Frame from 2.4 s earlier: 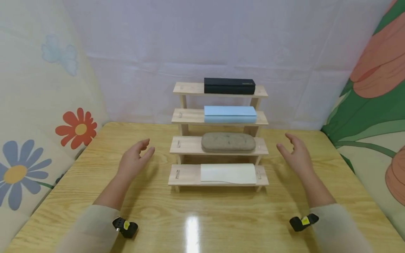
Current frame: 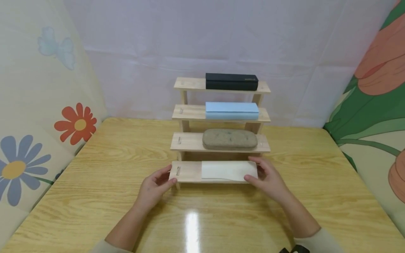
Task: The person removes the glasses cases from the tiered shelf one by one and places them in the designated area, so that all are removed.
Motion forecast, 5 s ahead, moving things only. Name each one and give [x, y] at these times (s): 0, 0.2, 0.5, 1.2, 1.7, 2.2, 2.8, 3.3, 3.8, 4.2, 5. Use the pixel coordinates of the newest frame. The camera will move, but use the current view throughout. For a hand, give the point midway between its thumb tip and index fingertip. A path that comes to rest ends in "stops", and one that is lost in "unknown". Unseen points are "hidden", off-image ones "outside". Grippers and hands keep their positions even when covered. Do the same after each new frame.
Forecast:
white glasses case: [229, 171] [229, 171] [229, 171] [229, 171] [230, 171] [235, 168] [247, 164] [262, 156] [277, 149] [290, 147] [303, 149]
right hand: [233, 166] [229, 169] [224, 170] [221, 170] [223, 170] [229, 168] [241, 164] [256, 158] [271, 151] [283, 149] [296, 152]

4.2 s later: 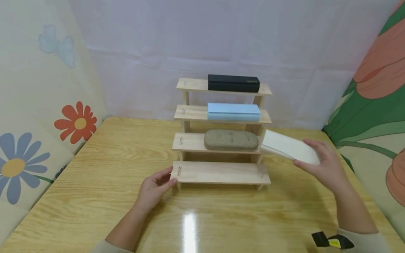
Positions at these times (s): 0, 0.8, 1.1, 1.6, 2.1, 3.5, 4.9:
white glasses case: [290, 148] [303, 151] [303, 156] [300, 161] [300, 162] [302, 163] [301, 152]
right hand: [284, 151] [296, 153] [295, 157] [292, 162] [290, 163] [298, 167] [299, 157]

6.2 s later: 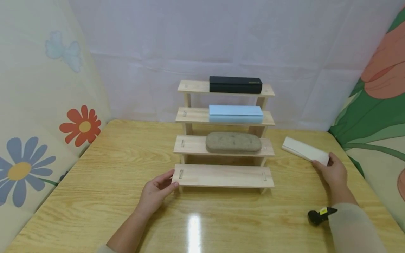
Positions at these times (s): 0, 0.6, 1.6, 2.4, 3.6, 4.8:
right hand: [308, 155] [308, 150] [289, 140] [267, 140] [237, 142] [223, 142]

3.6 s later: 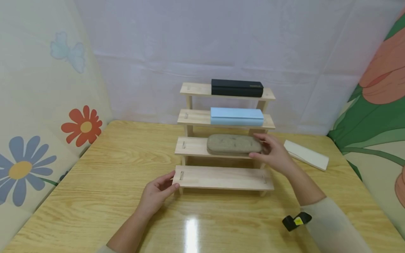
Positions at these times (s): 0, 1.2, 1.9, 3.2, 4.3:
taupe oval glasses case: [234, 145] [233, 145] [234, 145] [252, 146] [273, 148]
right hand: [238, 144] [224, 144] [223, 143] [243, 145] [263, 146]

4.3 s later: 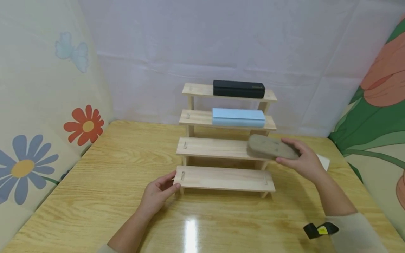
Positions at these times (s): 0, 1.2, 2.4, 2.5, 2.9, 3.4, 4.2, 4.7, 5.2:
taupe oval glasses case: [274, 149] [302, 151] [305, 165] [305, 165] [305, 166] [303, 166] [305, 166] stops
right hand: [264, 147] [292, 150] [296, 164] [295, 164] [294, 165] [291, 165] [297, 168] [301, 169] [305, 167]

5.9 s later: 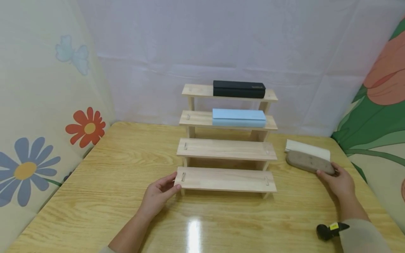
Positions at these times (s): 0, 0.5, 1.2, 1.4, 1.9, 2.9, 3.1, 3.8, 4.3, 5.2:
right hand: [311, 164] [311, 162] [310, 159] [307, 155] [299, 148] [278, 132] [271, 128] [253, 120] [243, 115] [229, 115]

